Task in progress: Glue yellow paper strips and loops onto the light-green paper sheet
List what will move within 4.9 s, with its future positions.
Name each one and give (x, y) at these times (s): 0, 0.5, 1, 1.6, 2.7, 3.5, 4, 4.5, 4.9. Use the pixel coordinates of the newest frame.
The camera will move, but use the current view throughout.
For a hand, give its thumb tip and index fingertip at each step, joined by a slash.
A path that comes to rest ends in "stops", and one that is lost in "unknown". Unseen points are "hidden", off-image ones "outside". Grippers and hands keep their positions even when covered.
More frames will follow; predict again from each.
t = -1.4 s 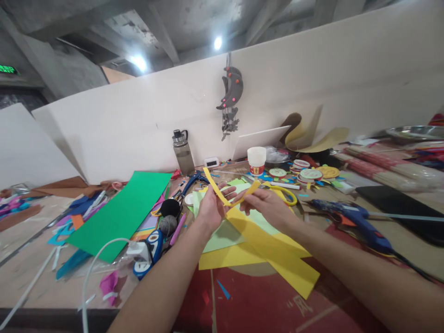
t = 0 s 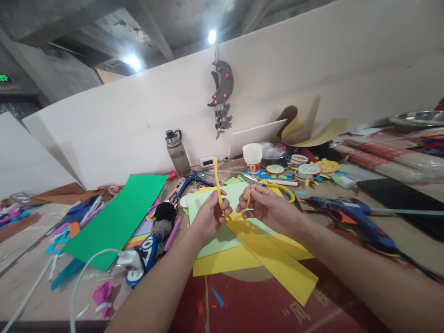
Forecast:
narrow yellow paper strip: (227, 216) (234, 209) (239, 208) (236, 204) (231, 196) (225, 193) (236, 201) (234, 204) (232, 204)
left hand: (219, 190)/(225, 194) (231, 197)/(235, 210) (239, 203)/(240, 210) (231, 200)/(231, 207) (225, 192)/(224, 198) (218, 191)/(218, 196) (231, 205)/(233, 205) (235, 214)/(236, 214) (234, 214)/(234, 214)
right hand: (250, 190)/(248, 199) (238, 206)/(243, 211) (237, 210)/(239, 208) (242, 209)/(245, 214) (242, 199)/(247, 203) (246, 197)/(245, 198) (248, 191)/(250, 193) (242, 208)/(239, 203) (238, 210)/(238, 215)

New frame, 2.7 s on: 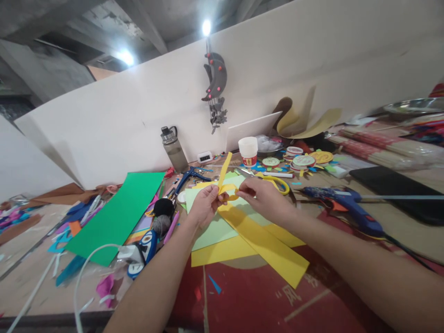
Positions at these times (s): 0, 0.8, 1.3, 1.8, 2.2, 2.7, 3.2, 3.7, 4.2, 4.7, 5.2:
narrow yellow paper strip: (225, 190) (220, 188) (231, 194) (230, 198) (228, 198) (228, 197) (229, 199) (230, 198) (227, 198) (227, 201) (227, 202)
left hand: (219, 186)/(219, 192) (213, 185)/(214, 190) (226, 198)/(228, 199) (231, 207)/(232, 207) (230, 208)/(231, 208) (228, 207)/(229, 208) (230, 205)/(233, 208) (232, 207)/(234, 210) (227, 197)/(225, 194) (218, 199)/(223, 199) (221, 197)/(223, 196)
right hand: (237, 193)/(242, 196) (241, 190)/(240, 191) (242, 184)/(245, 186) (237, 201)/(234, 196) (234, 203)/(234, 208) (238, 203)/(233, 206) (240, 203)/(232, 206) (240, 203)/(236, 209) (237, 204)/(234, 208) (233, 210)/(233, 211) (235, 207)/(238, 212)

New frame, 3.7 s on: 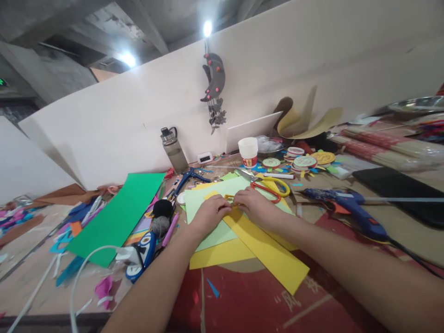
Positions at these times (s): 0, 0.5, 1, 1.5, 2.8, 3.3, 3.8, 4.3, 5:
left hand: (231, 208)/(233, 212) (226, 198)/(224, 195) (218, 200)/(222, 200) (220, 199)/(223, 198) (222, 199)/(221, 201) (224, 200)/(224, 203) (224, 201)/(224, 203) (213, 186)/(215, 193) (227, 198)/(228, 193)
right hand: (240, 205)/(235, 210) (236, 206)/(234, 210) (233, 212)/(233, 213) (235, 209)/(238, 213) (234, 212)/(231, 217) (235, 213)/(233, 218) (236, 212)/(231, 215) (236, 205)/(234, 209) (235, 208)/(231, 211)

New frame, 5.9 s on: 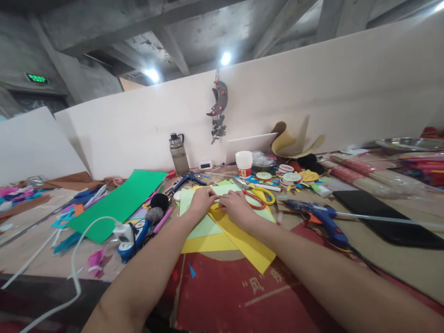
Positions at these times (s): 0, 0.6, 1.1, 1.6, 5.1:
narrow yellow paper strip: (215, 203) (220, 193) (222, 186) (223, 188) (223, 183)
left hand: (217, 196)/(217, 199) (211, 179)/(217, 187) (226, 189)/(226, 191) (221, 190)/(221, 194) (222, 191)/(223, 192)
right hand: (223, 206)/(220, 210) (228, 198)/(226, 199) (228, 193)/(227, 192) (229, 185)/(230, 189) (230, 195)/(225, 196)

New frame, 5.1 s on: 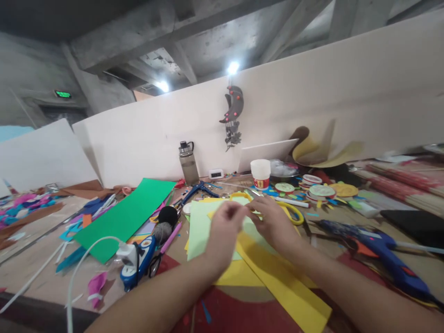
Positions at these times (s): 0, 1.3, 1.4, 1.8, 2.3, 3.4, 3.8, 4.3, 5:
narrow yellow paper strip: (241, 197) (244, 212) (244, 212) (248, 210) (238, 207) (246, 213) (246, 211) (242, 207) (240, 208)
left hand: (242, 208)/(242, 209) (244, 216)/(245, 210) (245, 217)/(247, 210) (247, 218)/(248, 211) (235, 209)/(237, 204) (247, 220)/(250, 209) (246, 217)/(248, 212) (241, 214)/(241, 207) (238, 211)/(239, 206)
right hand: (250, 211)/(244, 212) (251, 198)/(249, 208) (251, 200)/(250, 209) (255, 197)/(257, 205) (243, 211)/(246, 213) (252, 199)/(250, 207) (252, 197)/(249, 206) (250, 201)/(247, 206) (246, 205)/(247, 206)

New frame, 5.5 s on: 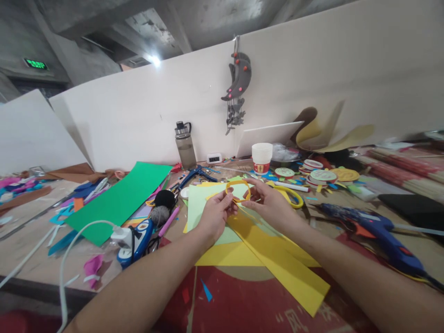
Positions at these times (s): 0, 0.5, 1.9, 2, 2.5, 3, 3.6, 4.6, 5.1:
narrow yellow paper strip: (238, 191) (233, 189) (234, 192) (234, 192) (239, 191) (241, 169) (241, 186) (230, 193) (227, 196)
left hand: (235, 192)/(236, 190) (231, 190)/(229, 187) (231, 190)/(231, 191) (230, 191)/(231, 189) (234, 191)/(236, 192) (240, 196)/(239, 187) (234, 187)/(239, 195) (229, 187)/(226, 195) (224, 185)/(222, 193)
right hand: (242, 201)/(241, 180) (243, 198)/(244, 181) (241, 201)/(238, 197) (242, 198)/(238, 199) (251, 197)/(249, 198) (254, 188)/(254, 174) (253, 189)/(252, 197) (240, 202)/(236, 211) (236, 216)/(233, 217)

